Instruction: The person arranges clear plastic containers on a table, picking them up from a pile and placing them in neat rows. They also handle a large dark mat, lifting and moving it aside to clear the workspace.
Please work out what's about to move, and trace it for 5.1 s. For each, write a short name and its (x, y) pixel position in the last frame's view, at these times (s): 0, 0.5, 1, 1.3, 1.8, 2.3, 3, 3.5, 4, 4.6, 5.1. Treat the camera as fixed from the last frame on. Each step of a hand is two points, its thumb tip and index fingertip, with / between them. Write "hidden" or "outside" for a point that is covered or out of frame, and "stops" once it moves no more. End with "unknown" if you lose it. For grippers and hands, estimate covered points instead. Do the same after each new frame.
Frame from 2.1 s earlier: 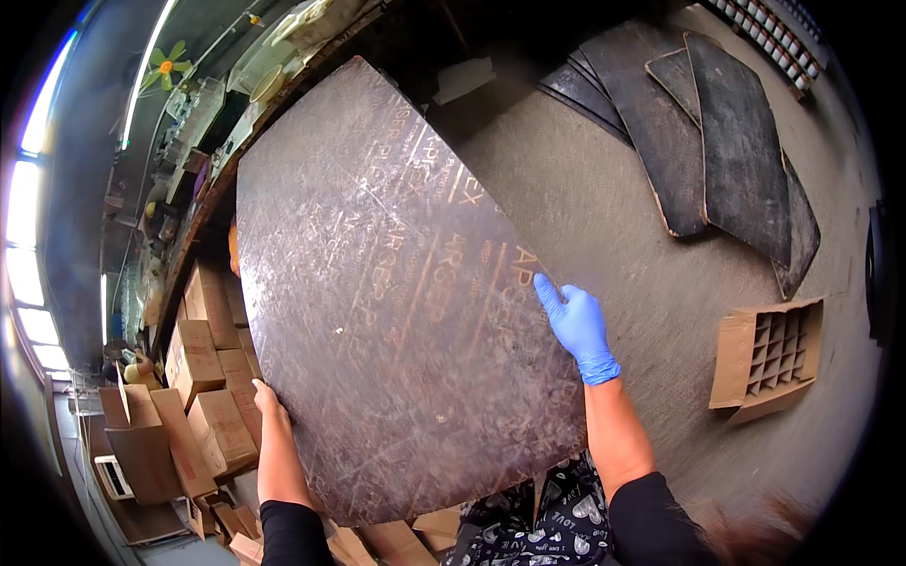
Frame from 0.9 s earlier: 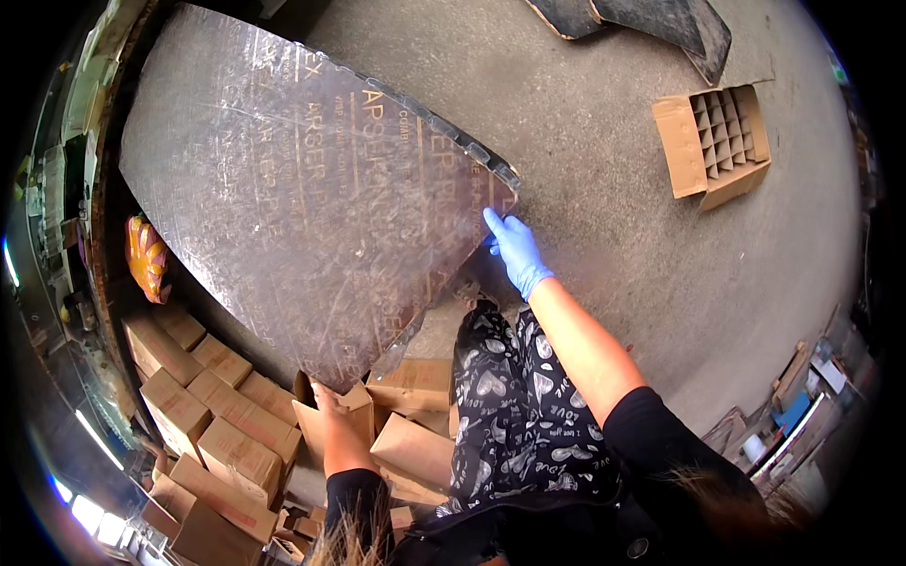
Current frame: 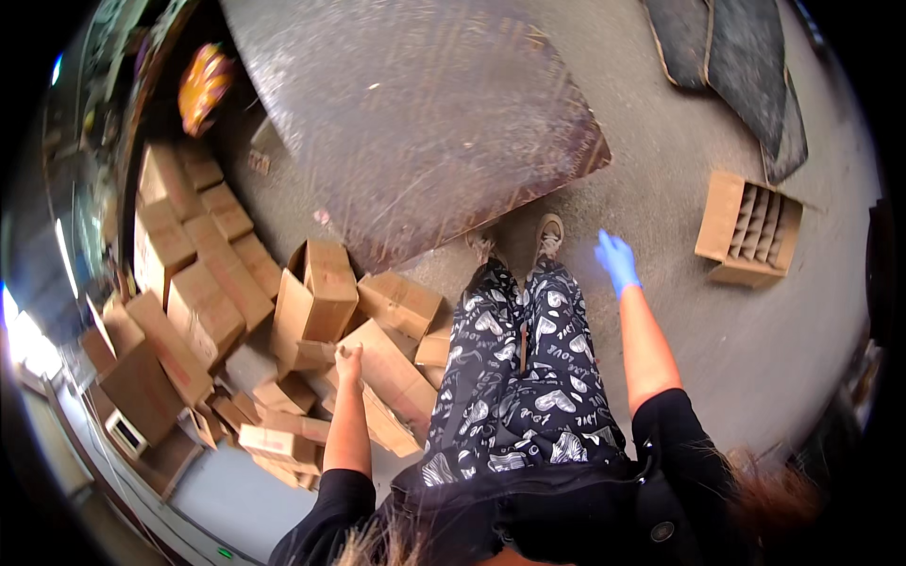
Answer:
large dark plywood board: (418, 113) (418, 113) (418, 113) (418, 113) (418, 113) (376, 37) (373, 36) (397, 46) stops
left hand: (359, 342)/(342, 341) (374, 401)/(367, 398) (301, 379)/(305, 376) (196, 240)/(200, 235) outside outside outside (195, 84)/(186, 68) (192, 101)/(202, 89) (206, 155)/(215, 151) (246, 81)/(253, 83)
right hand: (604, 233)/(599, 245) (572, 263)/(575, 268) (438, 252)/(449, 259) (489, 241)/(505, 248) (512, 248)/(533, 288) (545, 250)/(544, 261) (552, 236)/(553, 262) (360, 309)/(372, 330) (289, 300)/(295, 298) (346, 275)/(352, 278) (453, 51)/(487, 48)

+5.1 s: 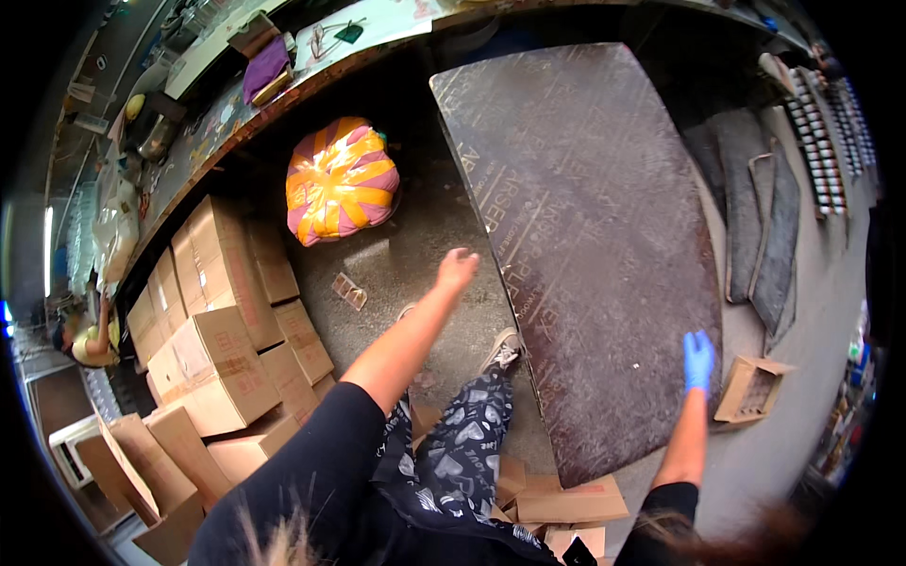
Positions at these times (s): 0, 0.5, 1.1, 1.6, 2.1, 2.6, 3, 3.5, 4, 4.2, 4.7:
large dark plywood board: (595, 248) (584, 255) (579, 253) (583, 246) (603, 264) (603, 264) (585, 289) (581, 293) (584, 286) (592, 278) (600, 157)
left hand: (478, 257)/(470, 253) (498, 262)/(492, 261) (501, 263)/(492, 262) (506, 270)/(482, 268) (319, 339)/(320, 335) (342, 260)/(350, 261) (476, 235)/(471, 230) (483, 241)/(480, 226) (481, 234)/(472, 225) (485, 234)/(479, 231) (472, 244)/(455, 233)
right hand: (690, 340)/(700, 336) (715, 233)/(718, 238) (710, 228)/(718, 234) (642, 275)/(671, 242) (505, 503)/(513, 507) (540, 475)/(543, 472) (600, 467)/(605, 478) (604, 466)/(599, 475) (608, 464)/(606, 472) (614, 463)/(606, 466) (616, 463)/(631, 467)

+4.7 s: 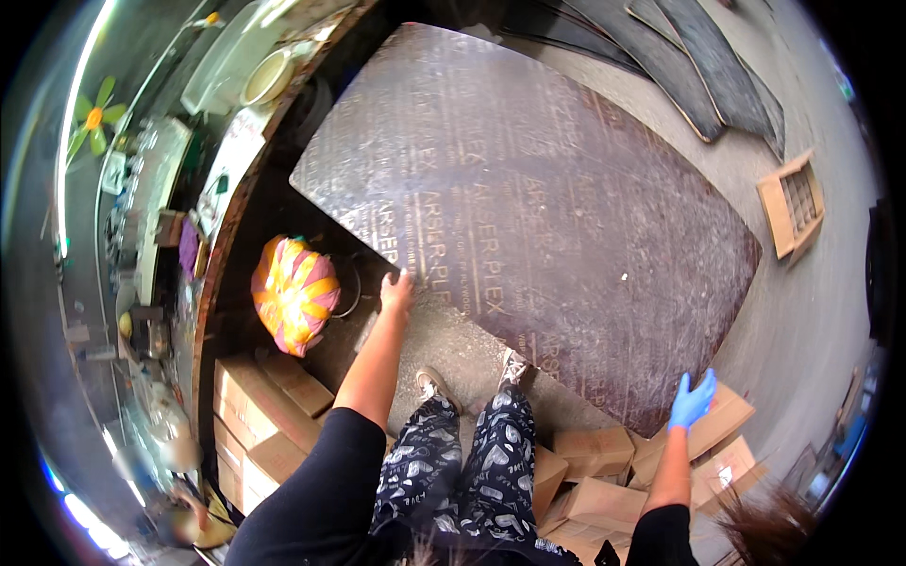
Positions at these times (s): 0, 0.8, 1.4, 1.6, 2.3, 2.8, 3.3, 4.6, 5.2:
clear square bottle: hidden hidden (119, 274) (119, 274) (133, 275) (140, 269) (95, 273) (212, 207) (208, 198)
clear square bottle: hidden hidden (132, 232) (132, 232) (132, 232) (140, 236) (106, 236) (212, 150) (218, 160)
clear square bottle: hidden hidden (137, 214) (137, 214) (137, 214) (140, 220) (158, 234) (247, 130) (246, 148)
left hand: (408, 271)/(395, 271) (312, 425)/(317, 420) (202, 370)/(204, 367) (139, 323)/(139, 322) (119, 255)/(120, 256) (130, 228)/(128, 225) (96, 241)/(94, 234) (193, 143)/(190, 139) (181, 163)/(181, 159)
right hand: (688, 378)/(707, 371) (519, 361)/(533, 357) (310, 223)/(320, 218) (205, 218)/(207, 210) (130, 189)/(132, 183) (125, 220)/(127, 216) (131, 231)/(138, 221) (208, 130)/(217, 121) (203, 112)/(206, 104)

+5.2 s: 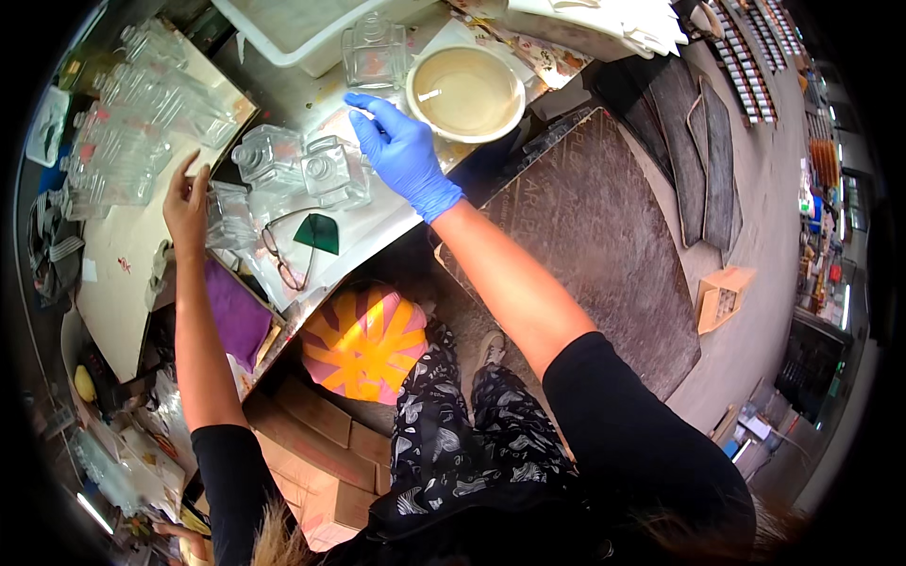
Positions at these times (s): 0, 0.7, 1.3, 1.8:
large dark plywood board: (595, 262) (595, 262) (595, 309) (599, 304)
left hand: (207, 170)/(201, 154) (458, 207)/(453, 178) (468, 108)/(438, 100) (489, 109)/(463, 105)
right hand: (351, 123)/(353, 100) (591, 335)/(606, 322) (654, 399)/(654, 408) (660, 397)/(649, 403)

